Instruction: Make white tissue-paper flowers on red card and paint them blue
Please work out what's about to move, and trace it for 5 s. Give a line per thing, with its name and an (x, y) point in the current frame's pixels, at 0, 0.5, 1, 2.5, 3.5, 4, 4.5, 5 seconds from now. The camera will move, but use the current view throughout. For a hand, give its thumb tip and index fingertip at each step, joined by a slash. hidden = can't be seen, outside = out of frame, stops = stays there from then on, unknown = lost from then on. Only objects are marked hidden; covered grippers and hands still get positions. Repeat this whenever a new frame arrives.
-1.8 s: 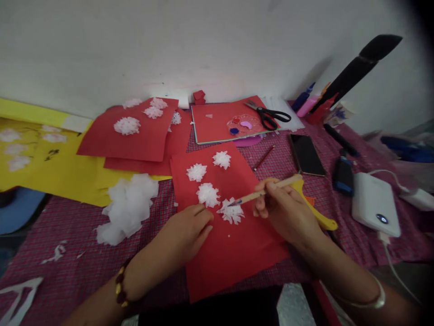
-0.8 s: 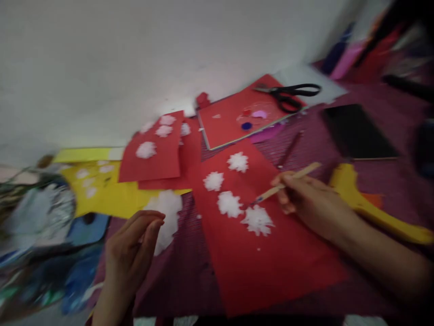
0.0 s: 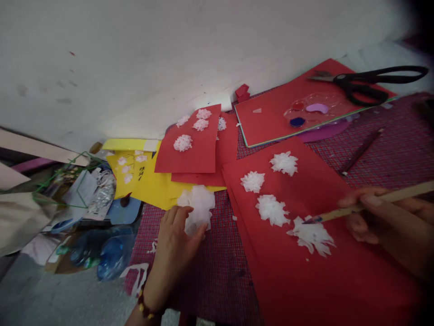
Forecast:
flat wooden stick: hidden hidden (410, 217) outside outside hidden hidden outside
small white tissue square: hidden (191, 219) (239, 244) (306, 265) (313, 281) (348, 313) outside (372, 287)
left hand: (200, 221)/(194, 214) (191, 215)/(182, 219) (241, 237)/(234, 241) (303, 274)/(292, 244) (312, 300)/(323, 285) (317, 285)/(321, 277) (370, 292)/(389, 291) (304, 247)/(301, 252)

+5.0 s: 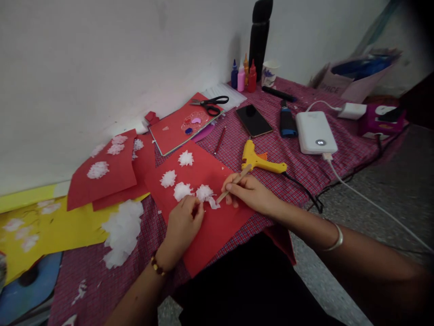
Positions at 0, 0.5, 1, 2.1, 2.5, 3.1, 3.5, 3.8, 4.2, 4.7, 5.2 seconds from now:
flat wooden stick: (234, 183) (225, 199) (225, 224) (224, 180) (213, 171) (212, 194) (224, 210) (224, 211) (226, 208) (232, 200) (242, 177)
small white tissue square: hidden hidden hidden hidden hidden (155, 224) (185, 215) (184, 218) (180, 223) (193, 219) (212, 200)
left hand: (201, 206)/(201, 210) (198, 205)/(198, 210) (197, 204)/(198, 210) (80, 241)/(86, 245) (121, 250)/(129, 234) (154, 226)/(154, 223) (187, 217)/(187, 214) (183, 216)/(185, 210) (178, 219)/(181, 213) (195, 221)/(196, 217) (202, 204)/(208, 194)
right hand: (223, 186)/(225, 194) (220, 198)/(210, 204) (219, 223)/(214, 221) (210, 183)/(214, 197) (206, 170)/(207, 176) (202, 195)/(198, 199) (215, 213)/(201, 217) (217, 213)/(201, 218) (219, 208)/(207, 214) (221, 198)/(211, 206) (233, 176)/(229, 186)

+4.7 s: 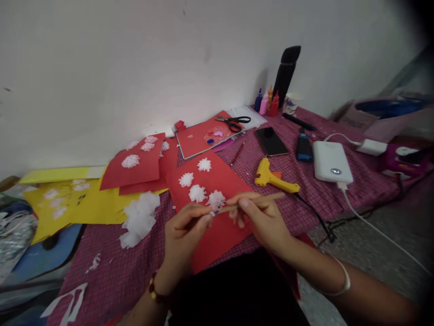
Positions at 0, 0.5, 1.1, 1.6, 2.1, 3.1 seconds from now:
flat wooden stick: (248, 203) (258, 186) (250, 206) hidden hidden (224, 162)
small white tissue square: (211, 213) (228, 201) (226, 205) (220, 205) hidden hidden
left hand: (211, 216)/(213, 213) (218, 204)/(224, 197) (215, 201)/(216, 205) (214, 200)/(216, 201) (208, 198)/(208, 196) (215, 206)/(216, 197)
right hand: (239, 199)/(228, 204) (250, 184)/(245, 192) (240, 203)/(235, 209) (229, 217)/(221, 217) (229, 217)/(220, 215) (226, 155)/(218, 163)

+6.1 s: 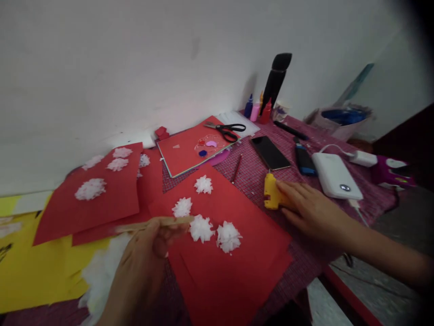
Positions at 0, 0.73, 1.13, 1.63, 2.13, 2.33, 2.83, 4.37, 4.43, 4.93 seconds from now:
flat wooden stick: (155, 224) (206, 221) (205, 254) (208, 256) (207, 255) (207, 255) (207, 254) hidden hidden hidden
yellow hot glue gun: (277, 193) (290, 192) (242, 200) (225, 207) (226, 208) (226, 207) (226, 207) (215, 184) (212, 182) (196, 189)
left hand: (167, 220)/(175, 225) (206, 222)/(210, 215) (197, 241)/(207, 233) (196, 244)/(208, 235) (197, 243)/(207, 236) (198, 243)/(207, 235) (199, 243)/(206, 237) (231, 222)/(234, 217) (231, 219)/(232, 217) (218, 213)/(214, 212)
right hand: (282, 208)/(272, 188) (281, 197)/(277, 198) (241, 204)/(241, 211) (225, 208)/(223, 216) (225, 209)/(222, 215) (224, 209)/(220, 214) (224, 209)/(221, 213) (210, 199)/(200, 201) (202, 200)/(193, 201) (246, 146)/(246, 146)

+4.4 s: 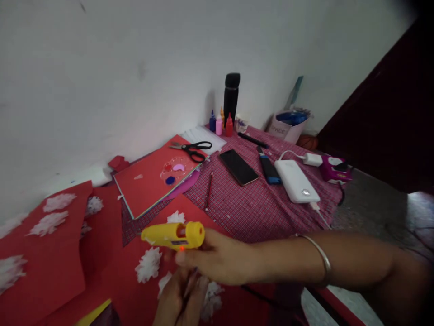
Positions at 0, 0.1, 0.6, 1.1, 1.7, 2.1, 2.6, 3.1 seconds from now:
yellow hot glue gun: (176, 236) (171, 237) (156, 245) (169, 254) (170, 259) (166, 261) (167, 258) (169, 250)
long translucent glue stick: hidden hidden hidden hidden (238, 184) hidden hidden (267, 274)
left hand: (205, 276)/(209, 266) (204, 273)/(206, 264) (185, 276)/(186, 264) (196, 285)/(195, 278) (195, 295)/(199, 285) (187, 307)/(198, 279) (189, 301)/(200, 280) (193, 286)/(194, 292)
right hand: (172, 260)/(161, 263) (161, 265)/(151, 267) (214, 167)/(214, 166) (216, 158)/(217, 159) (231, 172)/(236, 174) (273, 277)/(241, 307) unknown

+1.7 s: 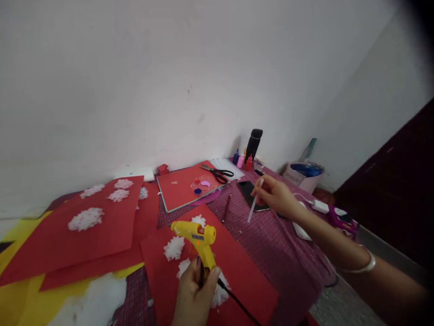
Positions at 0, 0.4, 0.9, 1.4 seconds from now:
long translucent glue stick: (256, 199) (280, 215) (284, 223) (273, 227)
right hand: (252, 189)/(255, 192) (276, 211)/(263, 221) (274, 226)/(257, 232) (241, 229)/(228, 215)

